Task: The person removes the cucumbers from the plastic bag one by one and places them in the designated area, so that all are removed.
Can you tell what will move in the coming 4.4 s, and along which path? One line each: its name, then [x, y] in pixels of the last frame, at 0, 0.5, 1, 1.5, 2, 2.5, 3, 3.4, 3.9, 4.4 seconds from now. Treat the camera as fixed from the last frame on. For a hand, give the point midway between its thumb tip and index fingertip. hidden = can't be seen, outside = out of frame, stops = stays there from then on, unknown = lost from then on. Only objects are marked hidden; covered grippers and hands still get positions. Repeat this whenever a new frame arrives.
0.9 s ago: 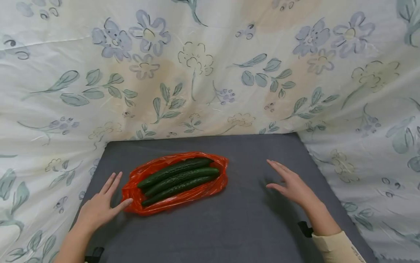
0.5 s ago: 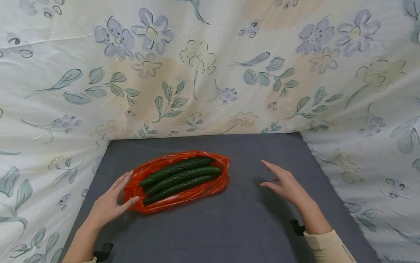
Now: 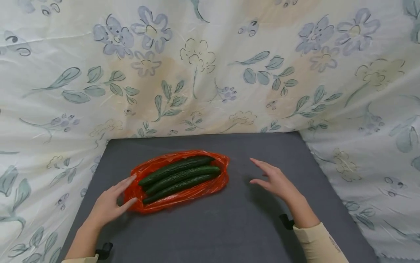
right hand: [253, 172] [238, 171] [221, 167] [197, 167] [187, 166] [185, 166] [185, 167] [184, 168] [185, 164] [183, 163]

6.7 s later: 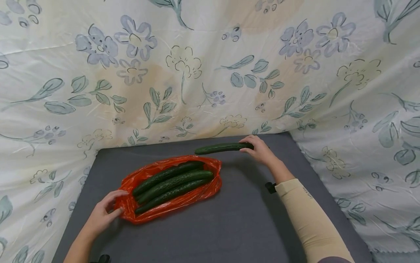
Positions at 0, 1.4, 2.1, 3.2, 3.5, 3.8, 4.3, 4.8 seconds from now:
green cucumber: [231, 147] [252, 150] stops
right hand: [241, 147] [260, 150] [260, 152] [243, 145] [240, 144] [236, 147] [225, 147] [210, 152]

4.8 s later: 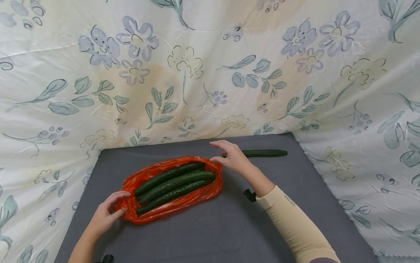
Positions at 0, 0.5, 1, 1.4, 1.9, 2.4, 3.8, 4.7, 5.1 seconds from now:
green cucumber: [175, 183] [175, 183] [175, 183] [175, 183] [175, 184] [175, 183] [170, 181] [173, 171] [184, 164]
right hand: [211, 152] [194, 162] [185, 172] [184, 178] [186, 181] [186, 180] [183, 176] [190, 166] [198, 162]

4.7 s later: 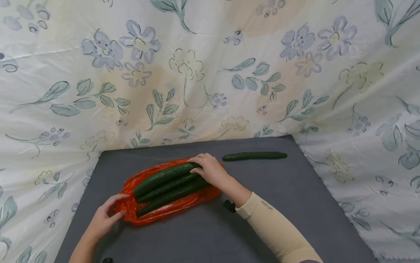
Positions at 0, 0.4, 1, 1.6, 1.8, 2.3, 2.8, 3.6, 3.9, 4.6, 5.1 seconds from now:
green cucumber: [173, 172] [185, 166] [201, 160] [211, 158] [214, 157] [226, 155] [236, 154] [254, 154] [257, 156] [259, 161] [258, 161]
right hand: [190, 168] [199, 163] [216, 159] [224, 158] [227, 157] [238, 156] [247, 155] [265, 155] [269, 158] [270, 162] [268, 161]

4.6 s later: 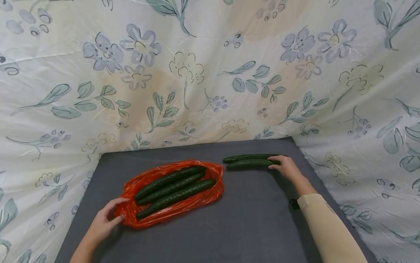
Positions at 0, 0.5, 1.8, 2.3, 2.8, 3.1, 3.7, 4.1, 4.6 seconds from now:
right hand: [270, 164] [269, 163] [268, 153] [261, 149] [250, 148] [242, 149] [222, 153] [211, 157] [193, 168]

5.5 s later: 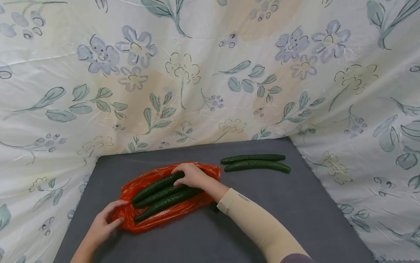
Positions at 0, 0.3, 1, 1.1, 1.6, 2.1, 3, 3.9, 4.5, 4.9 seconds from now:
green cucumber: [165, 181] [165, 181] [166, 180] [166, 180] [167, 180] [165, 178] [167, 166] [189, 158] [205, 153] [216, 150]
right hand: [173, 180] [172, 177] [174, 178] [174, 178] [173, 178] [171, 177] [174, 166] [196, 158] [212, 153] [223, 151]

